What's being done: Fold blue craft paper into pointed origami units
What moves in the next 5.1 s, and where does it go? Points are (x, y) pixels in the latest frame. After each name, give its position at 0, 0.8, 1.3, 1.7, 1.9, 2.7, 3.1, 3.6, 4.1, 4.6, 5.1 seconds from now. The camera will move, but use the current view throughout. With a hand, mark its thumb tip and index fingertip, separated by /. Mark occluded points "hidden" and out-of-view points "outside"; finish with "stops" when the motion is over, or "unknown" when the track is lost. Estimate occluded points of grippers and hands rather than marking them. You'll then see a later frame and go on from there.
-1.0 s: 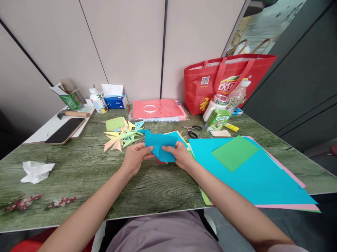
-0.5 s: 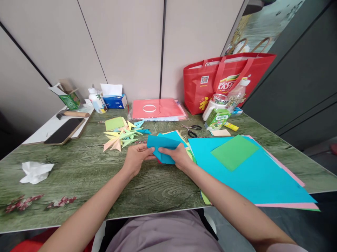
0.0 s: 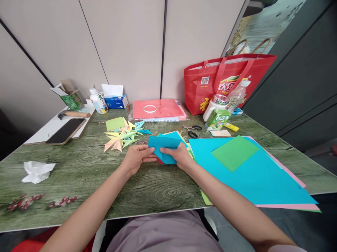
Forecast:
small blue origami paper: (163, 147) (163, 147) (164, 146) (165, 145) (165, 145) (163, 148) (162, 150) (155, 137) (157, 141) (155, 137) (158, 142)
left hand: (156, 149)/(156, 150) (161, 152)/(160, 159) (162, 151)/(162, 159) (166, 156)/(166, 164) (166, 157)/(166, 163) (160, 155)/(158, 157) (162, 161)/(159, 162) (155, 146)/(151, 146) (158, 150)/(153, 148) (155, 147)/(150, 147) (160, 152)/(156, 147)
right hand: (160, 149)/(162, 143) (161, 149)/(163, 144) (162, 148)/(163, 145) (162, 148)/(163, 144) (162, 147)/(164, 143) (161, 151)/(161, 144) (161, 155)/(162, 147) (160, 151)/(165, 140) (161, 149)/(167, 142) (163, 147)/(168, 136) (160, 149)/(165, 140)

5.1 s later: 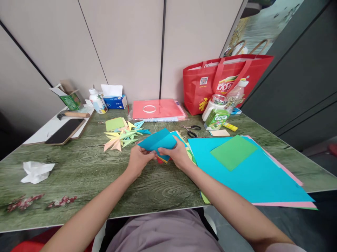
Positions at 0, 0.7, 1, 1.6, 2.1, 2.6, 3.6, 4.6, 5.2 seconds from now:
small blue origami paper: (157, 141) (161, 141) (162, 138) (160, 139) (150, 141) (163, 134) (155, 137) (160, 136) (160, 136)
left hand: (159, 152)/(155, 146) (153, 148)/(148, 140) (155, 150)/(150, 140) (151, 147)/(146, 140) (153, 146)/(150, 144) (152, 143)/(145, 143) (149, 144)/(151, 140) (154, 146)/(155, 141) (158, 150)/(157, 140)
right hand: (159, 149)/(165, 140) (162, 147)/(166, 141) (162, 147)/(166, 141) (162, 146)/(165, 140) (162, 145)/(166, 143) (166, 142)/(164, 140) (161, 152)/(156, 147) (159, 150)/(160, 150) (160, 147)/(164, 146)

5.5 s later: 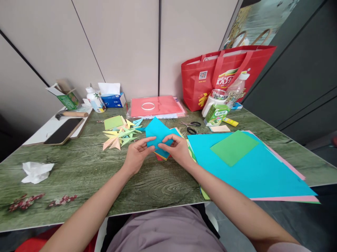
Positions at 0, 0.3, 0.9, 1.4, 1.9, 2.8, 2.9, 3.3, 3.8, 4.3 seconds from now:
left hand: (156, 148)/(156, 138) (156, 148)/(156, 140) (153, 142)/(156, 138) (156, 148)/(157, 141) (156, 147)/(156, 142) (154, 146)/(154, 140) (154, 145)/(154, 139) stops
right hand: (159, 145)/(163, 143) (160, 145)/(161, 144) (160, 145)/(159, 143) (159, 145)/(158, 144) (158, 147)/(158, 143) (163, 145)/(167, 137) (165, 143)/(169, 135) (160, 144)/(170, 126) (159, 146)/(164, 132) (166, 138)/(171, 132)

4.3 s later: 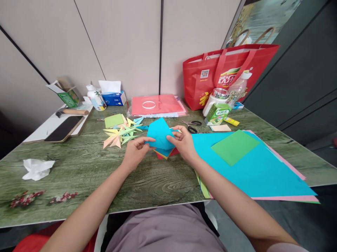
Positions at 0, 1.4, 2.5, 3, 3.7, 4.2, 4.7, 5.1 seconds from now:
left hand: (152, 145)/(155, 141) (156, 146)/(157, 134) (157, 146)/(157, 133) (159, 149)/(160, 137) (158, 149)/(160, 140) (158, 148)/(159, 139) (156, 147)/(157, 137) (156, 151)/(158, 145)
right hand: (167, 137)/(171, 131) (159, 144)/(165, 143) (161, 142)/(167, 140) (161, 142)/(167, 140) (161, 141)/(168, 141) (158, 148)/(167, 133) (166, 140)/(171, 125) (169, 136)/(167, 134)

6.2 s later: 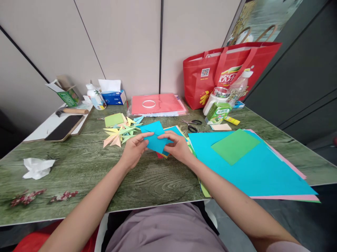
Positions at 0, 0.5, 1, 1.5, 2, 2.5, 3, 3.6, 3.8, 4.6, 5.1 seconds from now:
left hand: (152, 141)/(154, 133) (154, 142)/(154, 133) (155, 145)/(155, 134) (156, 146)/(154, 136) (157, 148)/(154, 138) (156, 143)/(157, 137) (158, 147)/(157, 139) (156, 145)/(158, 132) (159, 148)/(158, 133) (159, 148)/(161, 142) (158, 146)/(160, 141)
right hand: (163, 147)/(158, 139) (160, 149)/(158, 140) (160, 149)/(159, 144) (159, 153)/(157, 147) (159, 155)/(157, 150) (162, 143)/(165, 139) (161, 143)/(162, 140) stops

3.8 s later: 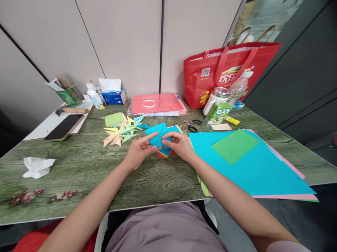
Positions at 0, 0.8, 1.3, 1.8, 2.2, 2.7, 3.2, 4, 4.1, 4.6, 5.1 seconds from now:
small blue origami paper: (157, 135) (157, 134) (157, 135) (156, 134) (157, 134) (158, 135) (157, 135) (156, 136) (156, 136) (157, 136) (158, 142)
left hand: (159, 148)/(159, 132) (159, 148)/(161, 141) (158, 146)/(160, 141) (161, 149)/(160, 141) (160, 149)/(160, 142) (159, 149)/(160, 142) (159, 148)/(158, 140) (159, 149)/(158, 140) (159, 149)/(158, 140) (160, 149)/(160, 138) (154, 141)/(152, 137)
right hand: (162, 142)/(163, 139) (162, 143)/(163, 139) (162, 143)/(163, 140) (162, 143)/(163, 140) (160, 147)/(165, 129) (163, 146)/(164, 130) (163, 144)/(165, 131) (162, 143)/(163, 135) stops

